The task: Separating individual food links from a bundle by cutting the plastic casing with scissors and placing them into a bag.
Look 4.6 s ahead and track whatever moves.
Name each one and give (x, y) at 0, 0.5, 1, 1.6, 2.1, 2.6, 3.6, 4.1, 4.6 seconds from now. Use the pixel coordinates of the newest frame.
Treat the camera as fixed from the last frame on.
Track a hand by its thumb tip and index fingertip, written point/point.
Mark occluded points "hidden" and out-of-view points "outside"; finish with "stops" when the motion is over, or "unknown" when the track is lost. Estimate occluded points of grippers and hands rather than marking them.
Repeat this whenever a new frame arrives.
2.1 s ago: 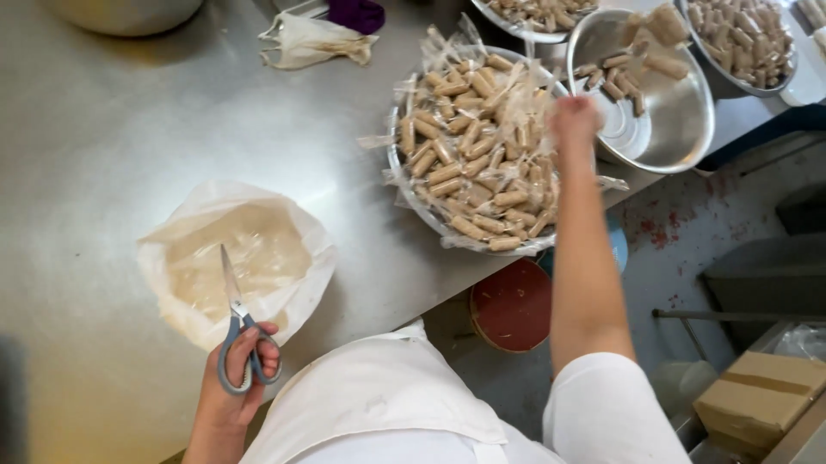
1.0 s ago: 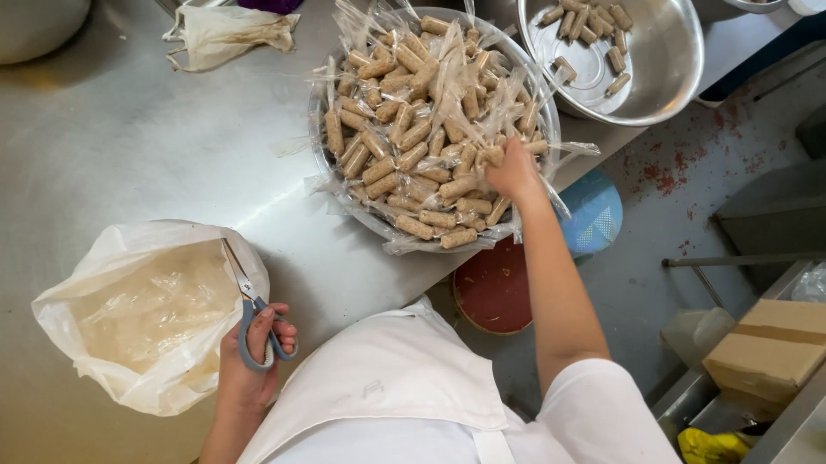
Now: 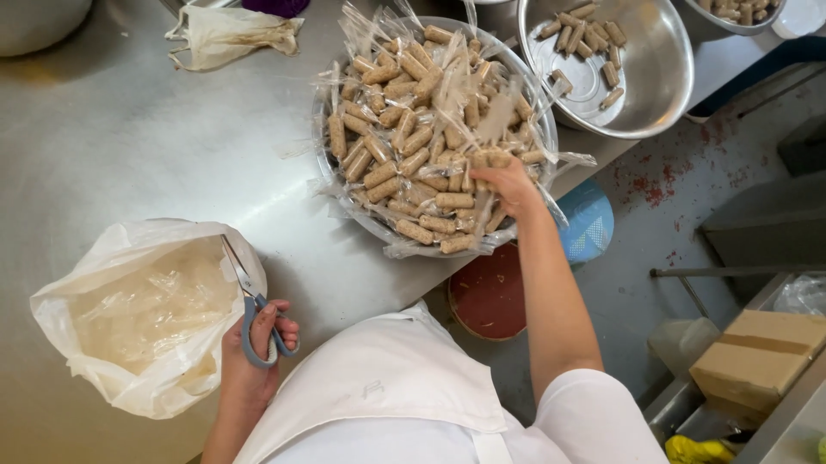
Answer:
grey-handled scissors: (252, 298) (250, 286) (218, 344) (175, 419) (166, 425) (161, 426) (97, 456) (151, 416) (130, 420)
bunch of plastic-cased sausage links: (490, 164) (543, 83) (480, 80) (207, 292) (208, 309) (207, 313) (111, 293) (164, 254) (162, 268)
left hand: (272, 304)/(288, 307) (269, 292)/(286, 295) (248, 367)/(247, 352) (194, 449)/(188, 445) (186, 451)/(183, 454) (179, 459)/(179, 458) outside (172, 434)/(194, 440) (145, 433)/(177, 437)
right hand: (469, 174)/(475, 168) (527, 90)/(558, 72) (461, 101)/(472, 76) (227, 328)/(203, 298) (232, 342)/(216, 311) (229, 340)/(215, 314) (94, 308)/(132, 314) (152, 256)/(147, 232) (156, 268)/(149, 243)

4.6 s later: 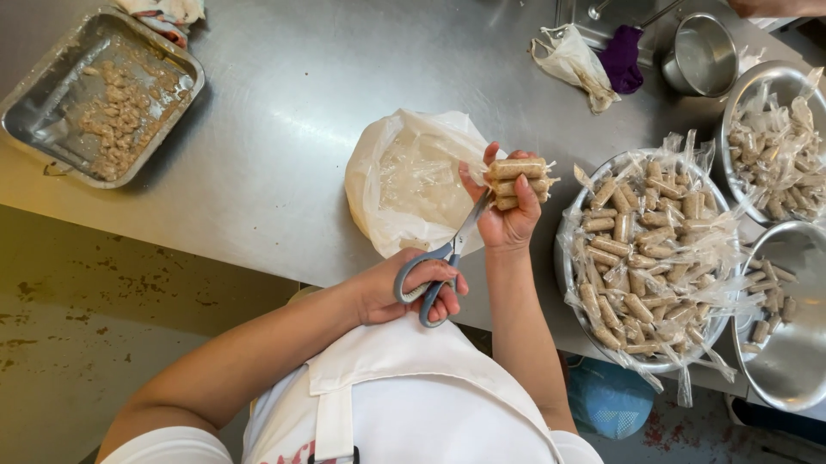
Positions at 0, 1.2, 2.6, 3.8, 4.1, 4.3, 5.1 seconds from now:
grey-handled scissors: (450, 251) (429, 246) (488, 245) (526, 225) (511, 222) (519, 221) (522, 257)
bunch of plastic-cased sausage links: (519, 180) (504, 189) hidden hidden hidden hidden hidden
bunch of plastic-cased sausage links: hidden hidden (707, 217) (675, 172) (701, 170) (723, 176) (676, 175)
left hand: (458, 269)/(461, 289) (438, 263)/(431, 279) (496, 263)/(490, 272) (537, 240)/(528, 249) (522, 237)/(514, 246) (531, 237)/(523, 246) (520, 294)/(514, 264)
right hand: (519, 178)/(531, 161) (505, 180)/(506, 166) (706, 219)/(708, 219) (679, 193)/(675, 167) (691, 183)/(685, 180) (708, 193)/(725, 176) (647, 196)/(669, 172)

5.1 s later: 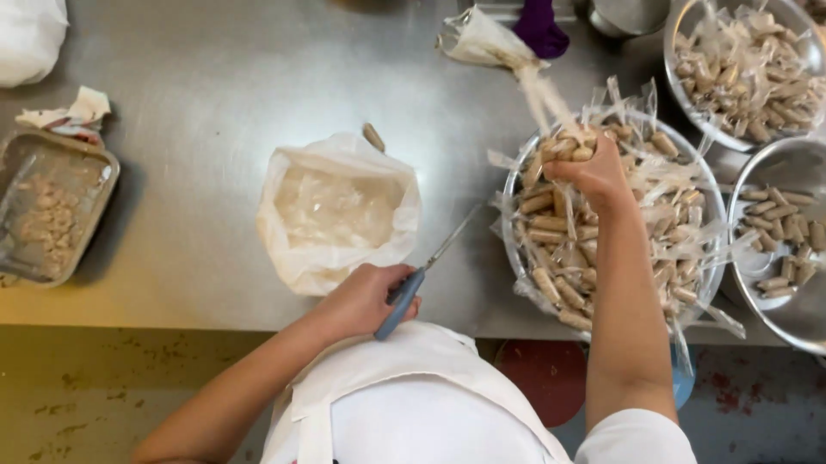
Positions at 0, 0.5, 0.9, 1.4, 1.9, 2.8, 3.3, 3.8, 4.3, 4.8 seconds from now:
grey-handled scissors: (419, 273) (351, 269) (317, 280) (319, 285) (317, 280) (310, 282) (291, 294) (321, 295) (322, 288) (320, 281)
bunch of plastic-cased sausage links: (569, 146) (417, 197) (391, 194) (382, 208) (373, 231) (380, 237) (386, 243) (399, 182) (399, 192) (398, 196)
left hand: (419, 314)/(418, 281) (356, 301)/(339, 294) (322, 311)/(321, 320) (320, 318)/(319, 321) (317, 313)/(315, 314) (307, 314)/(310, 317) (296, 316)/(296, 324) (327, 326)/(334, 341) (332, 315)/(336, 329) (328, 297)/(331, 313)
right hand: (544, 175)/(563, 144) (408, 226)/(408, 193) (392, 219)/(394, 187) (387, 228)/(386, 202) (384, 248)/(372, 224) (392, 252)/(381, 232) (403, 255)/(395, 241) (394, 176)/(403, 152) (394, 186)/(402, 167) (394, 189)/(399, 171)

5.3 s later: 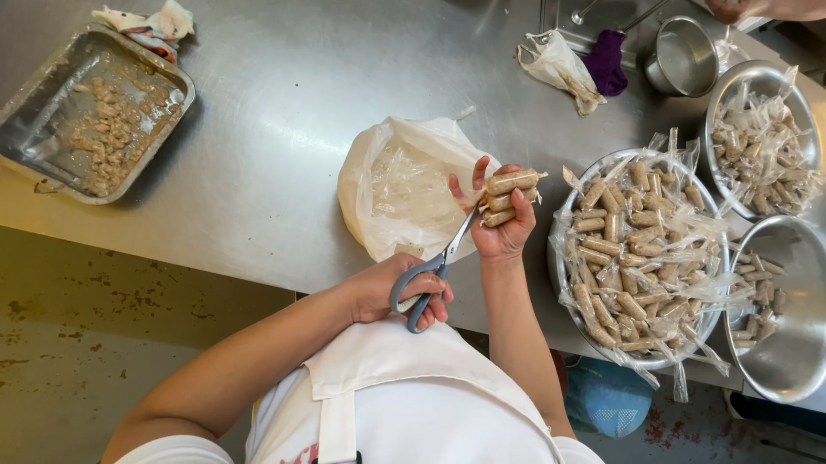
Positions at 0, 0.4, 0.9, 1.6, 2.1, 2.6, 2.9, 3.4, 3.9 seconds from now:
grey-handled scissors: (441, 260) (439, 256) (435, 254) (428, 264) (400, 257) (403, 255) (402, 262) (406, 251) (404, 220)
bunch of plastic-cased sausage links: (510, 196) (508, 198) (497, 205) (499, 202) (484, 203) (464, 216) (456, 217) (471, 222) hidden
left hand: (446, 285)/(445, 300) (444, 278)/(448, 297) (440, 279)/(443, 294) (429, 293)/(429, 306) (400, 290)/(396, 286) (381, 287)/(377, 269) (403, 292)/(395, 288) (412, 273)/(401, 293) (412, 244)/(411, 248)
right hand: (514, 190)/(521, 171) (507, 193)/(522, 177) (496, 200)/(509, 185) (495, 195)/(500, 176) (464, 211)/(479, 192) (444, 234)/(456, 208) (435, 235)/(451, 211) (457, 240)/(470, 214) (777, 164)/outside

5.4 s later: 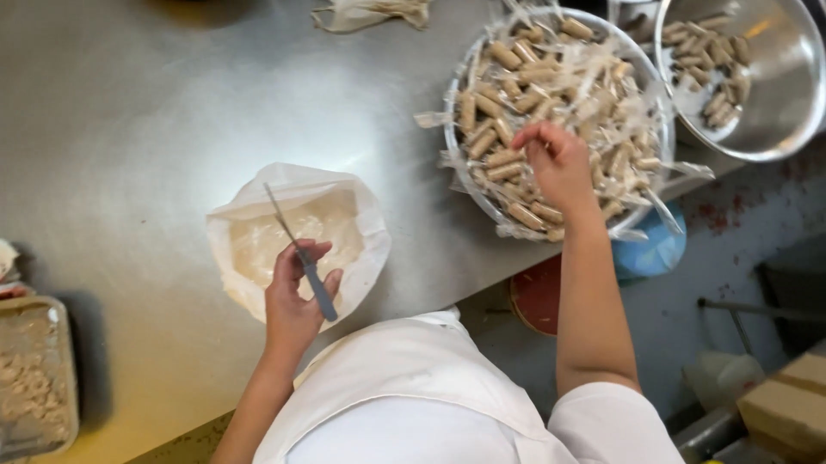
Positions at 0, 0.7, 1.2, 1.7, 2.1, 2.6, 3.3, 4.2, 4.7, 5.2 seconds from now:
grey-handled scissors: (302, 255) (390, 269) (448, 273) (449, 264) (450, 266) (451, 258) (411, 266) (330, 322) (312, 325) (320, 330)
bunch of plastic-cased sausage links: hidden (565, 199) (602, 161) (661, 99) (549, 142) (694, 21) (611, 63) (363, 228) (359, 245) (349, 249)
left hand: (342, 275)/(310, 241) (412, 287)/(394, 255) (457, 289)/(447, 258) (454, 282)/(447, 250) (452, 284)/(446, 252) (453, 277)/(446, 244) (435, 294)/(415, 278) (343, 352)/(330, 351) (325, 352)/(312, 356) (329, 361)/(320, 363)
right hand: (532, 145)/(516, 147) (573, 218)/(573, 182) (622, 175)/(606, 155) (639, 110)/(659, 90) (574, 146)/(544, 125) (670, 50)/(690, 28) (603, 67)/(616, 60) (370, 267)/(356, 231) (371, 276)/(353, 248) (367, 269)/(348, 250)

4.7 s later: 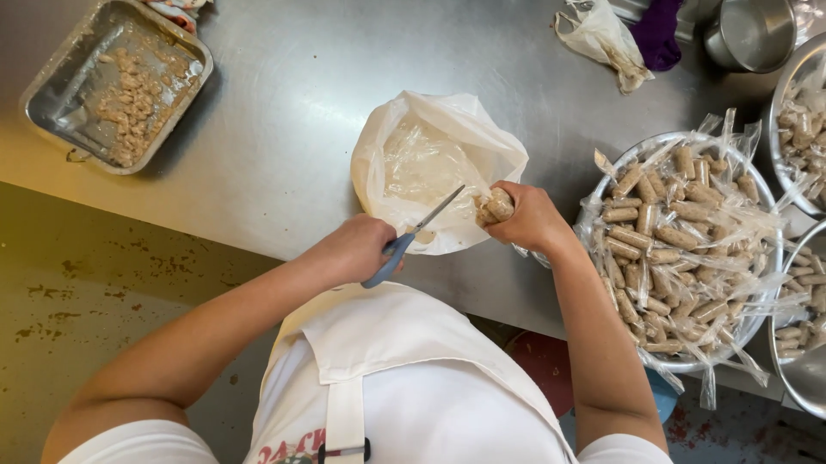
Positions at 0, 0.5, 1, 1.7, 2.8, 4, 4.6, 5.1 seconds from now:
grey-handled scissors: (409, 237) (416, 246) (413, 242) (409, 216) (455, 235) (445, 232) (432, 225) (375, 111)
bunch of plastic-cased sausage links: (494, 208) (483, 204) (485, 198) (518, 170) (528, 164) (523, 176) (575, 204) hidden
left hand: (405, 266)/(386, 261) (405, 274)/(391, 271) (405, 274)/(394, 268) (409, 247)/(411, 252) (462, 254)/(458, 269) (452, 258)/(451, 271) (440, 242)/(440, 257) (393, 141)/(382, 121)
right hand: (486, 238)/(485, 206) (486, 230)/(479, 205) (492, 219)/(490, 198) (489, 186)/(506, 170) (532, 153)/(530, 142) (530, 165)/(527, 155) (609, 201)/(582, 197) (729, 169)/(728, 150)

